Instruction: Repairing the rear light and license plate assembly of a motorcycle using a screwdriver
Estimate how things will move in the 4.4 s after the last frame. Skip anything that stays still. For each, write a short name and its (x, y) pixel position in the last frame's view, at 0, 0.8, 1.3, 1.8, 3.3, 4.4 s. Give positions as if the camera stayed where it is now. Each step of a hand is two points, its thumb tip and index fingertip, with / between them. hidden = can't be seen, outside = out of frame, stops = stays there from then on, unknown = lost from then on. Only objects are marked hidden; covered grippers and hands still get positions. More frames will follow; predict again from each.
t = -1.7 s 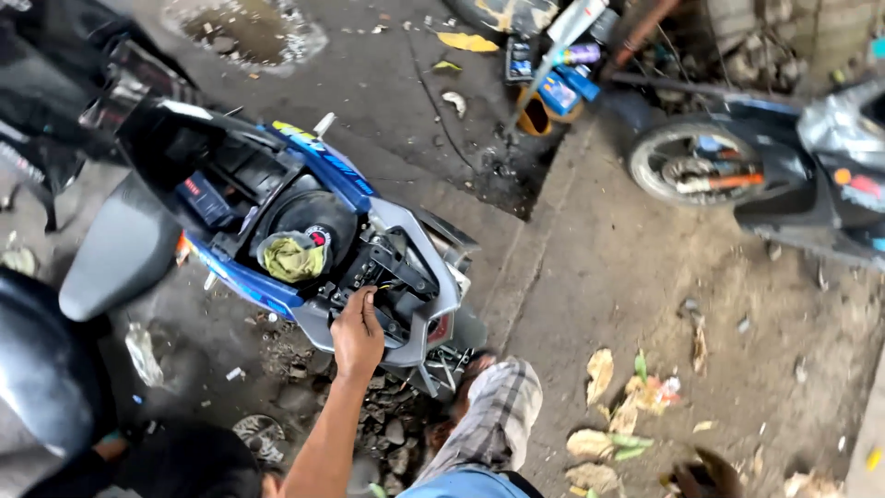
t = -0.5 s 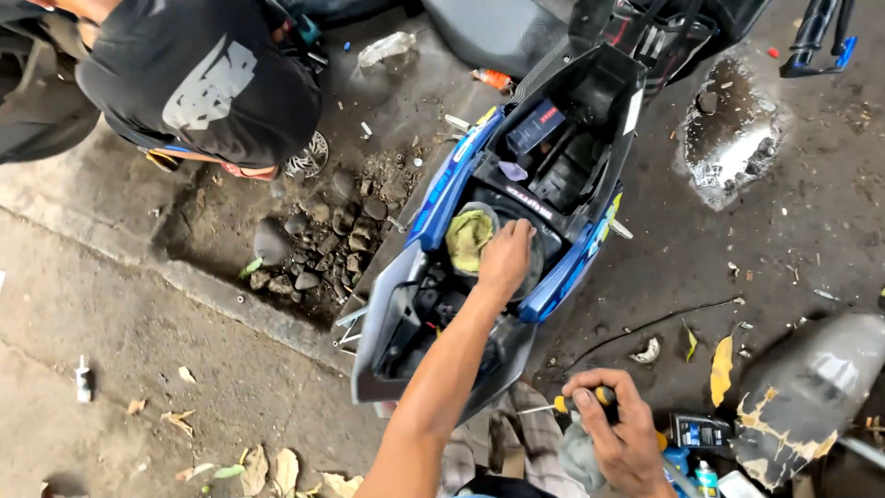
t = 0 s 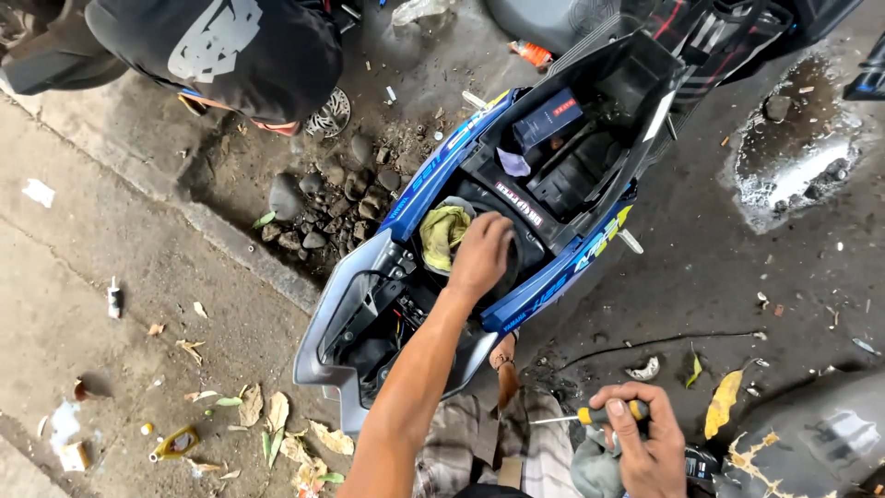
yellow and black screwdriver: (588, 415) (386, 359) (348, 375) (351, 375) (361, 385) (355, 385)
grey cloth rag: (596, 468) (394, 383) (349, 394) (349, 398) hidden hidden
left hand: (510, 233)/(509, 223) (364, 373)/(371, 368) (363, 366)/(393, 355) (377, 366)/(391, 373) (369, 363)/(378, 374) (362, 360)/(377, 371)
right hand: (617, 402)/(614, 401) (404, 364)/(411, 351) (357, 384)/(366, 375) (358, 379)/(367, 384) (358, 404)/(375, 350) (347, 402)/(365, 368)

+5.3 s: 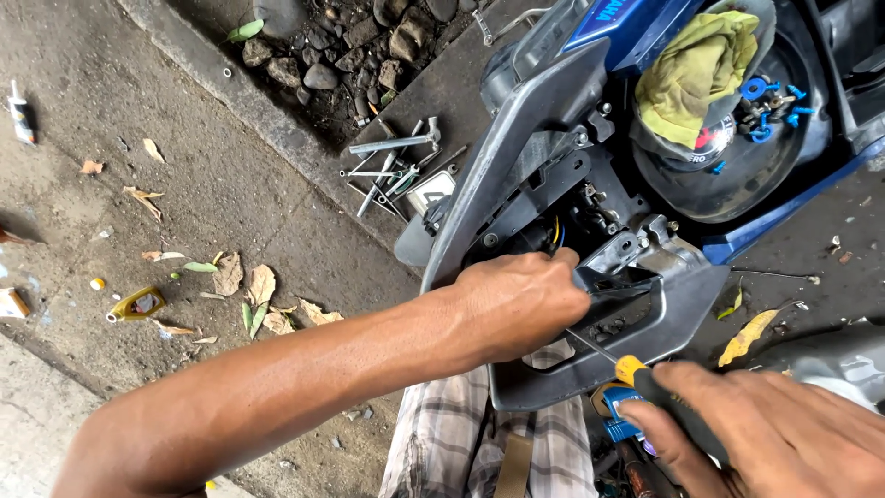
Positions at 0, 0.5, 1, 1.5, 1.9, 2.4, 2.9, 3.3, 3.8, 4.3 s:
yellow and black screwdriver: (635, 373) (666, 330) (696, 287) (670, 288) (667, 284) (679, 284) (658, 288) (653, 291) (657, 297) (728, 338)
grey cloth rag: hidden hidden hidden (657, 414) (658, 409) (660, 402) hidden hidden hidden (688, 426)
small screw with clip: hidden hidden (644, 328) (641, 326) (654, 329) (670, 333) (650, 325) (648, 322) hidden hidden
left hand: (533, 303)/(546, 313) (541, 320)/(554, 300) (647, 330)/(658, 318) (645, 346)/(648, 317) (649, 332)/(646, 305) (650, 337)/(640, 305) (644, 326)/(655, 313) (638, 331)/(650, 325) (626, 340)/(646, 335) (511, 314)/(541, 331)

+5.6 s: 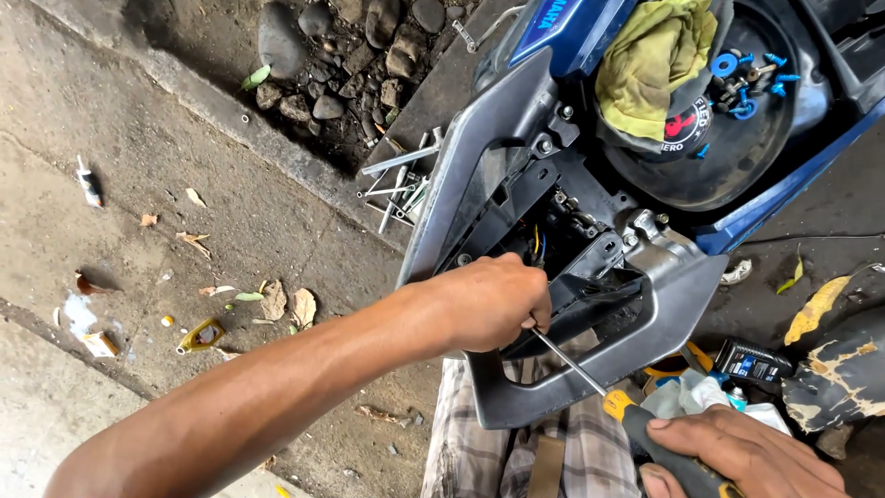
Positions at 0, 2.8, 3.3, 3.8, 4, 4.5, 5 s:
yellow and black screwdriver: (618, 405) (622, 383) (615, 386) (606, 391) (594, 376) (594, 371) (598, 360)
grey cloth rag: (678, 401) (692, 353) (692, 360) (692, 369) (681, 346) (670, 351) (647, 336)
left hand: (506, 311)/(546, 327) (515, 301)/(530, 311) (536, 313)/(540, 299) (520, 295)/(526, 310) (520, 292)/(526, 303) (523, 299)/(532, 290) (504, 298)/(529, 302)
right hand: (645, 453)/(651, 410) (739, 398)/(730, 430) unknown

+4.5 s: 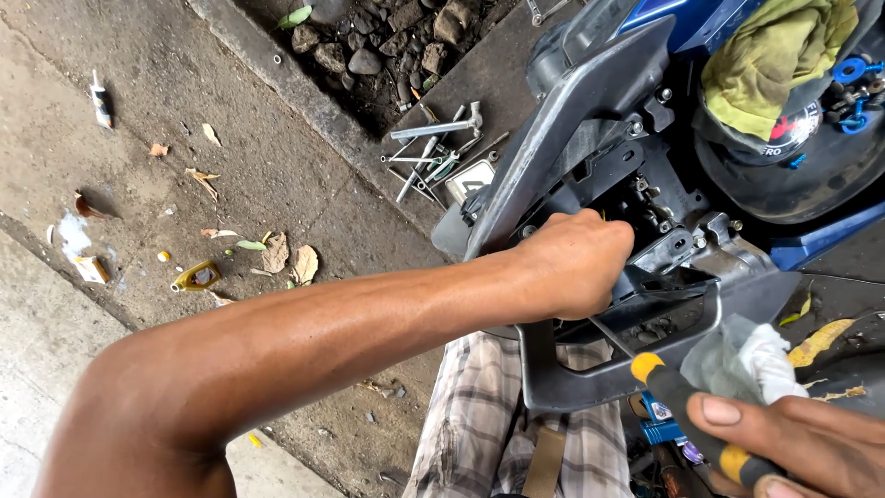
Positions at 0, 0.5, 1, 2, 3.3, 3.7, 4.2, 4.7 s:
yellow and black screwdriver: (650, 371) (654, 360) (644, 378) (633, 379) (687, 365) (669, 367) (631, 387) (623, 398)
grey cloth rag: (740, 362) (717, 343) (715, 359) (723, 372) (818, 359) (839, 371) outside outside
left hand: (586, 286)/(596, 279) (570, 282)/(595, 291) (594, 283)/(605, 283) (583, 284)/(608, 290) (587, 281)/(624, 276) (594, 272)/(625, 276) (606, 283)/(621, 277) (588, 289)/(611, 278)
right hand: (753, 477)/(692, 391) (765, 443)/(732, 420) outside/(675, 395) outside/(672, 406) (775, 436)/(722, 384) (750, 461)/(733, 386) (703, 456)/(622, 388) (625, 431)/(622, 380)

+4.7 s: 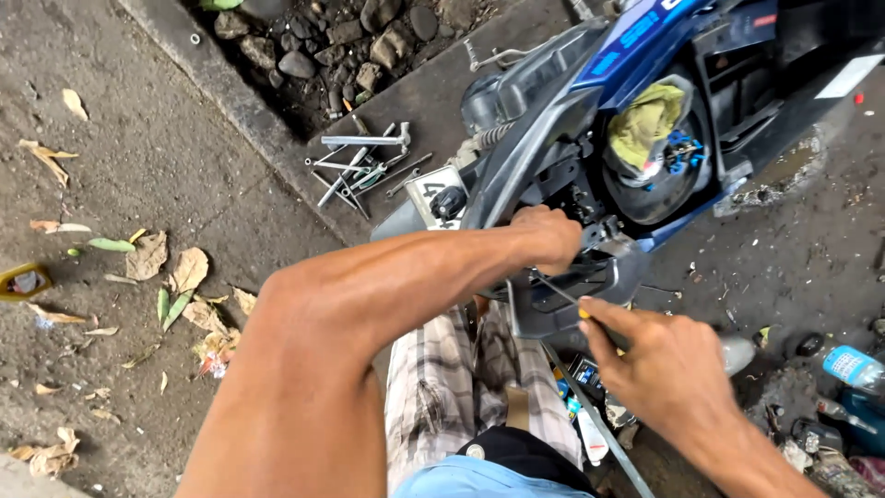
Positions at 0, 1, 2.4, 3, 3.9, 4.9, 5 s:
yellow and black screwdriver: (586, 313) (773, 217) (821, 140) (767, 81) (608, 234) (576, 230) (573, 232)
grey cloth rag: (733, 356) (708, 301) (713, 234) (646, 139) stops
left hand: (545, 256)/(555, 252) (489, 294)/(489, 286) (636, 272)/(639, 277) (521, 313)/(519, 301) (531, 222)/(515, 195) (526, 222)/(519, 202) (524, 226)/(523, 203)
right hand: (590, 332)/(584, 302) (793, 244)/(761, 210) (834, 168)/(815, 164) (764, 115)/(780, 78) (622, 244)/(638, 230) (602, 242)/(583, 203) (594, 254)/(581, 199)

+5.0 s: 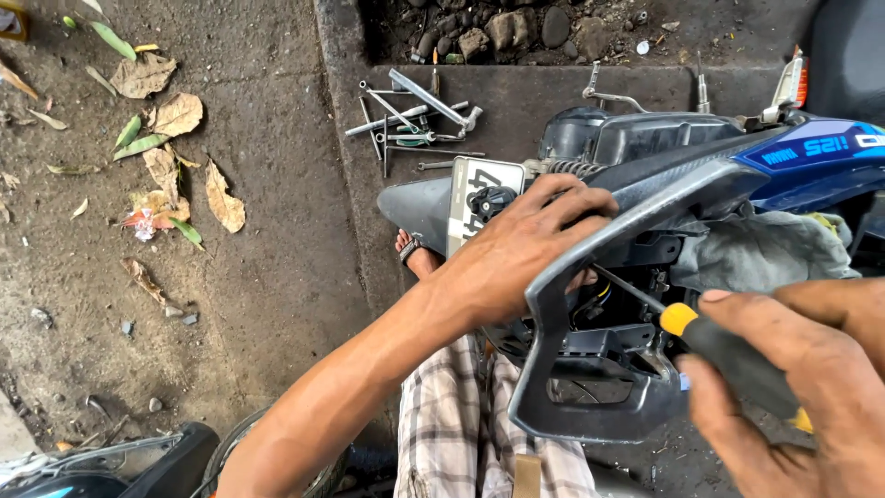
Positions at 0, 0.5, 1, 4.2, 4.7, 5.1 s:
yellow and black screwdriver: (680, 321) (706, 315) outside hidden hidden hidden
left hand: (589, 273)/(606, 243) (598, 263)/(605, 252) (617, 274)/(611, 244) unknown
right hand: (691, 370)/(727, 283) (716, 335)/(745, 271) outside unknown

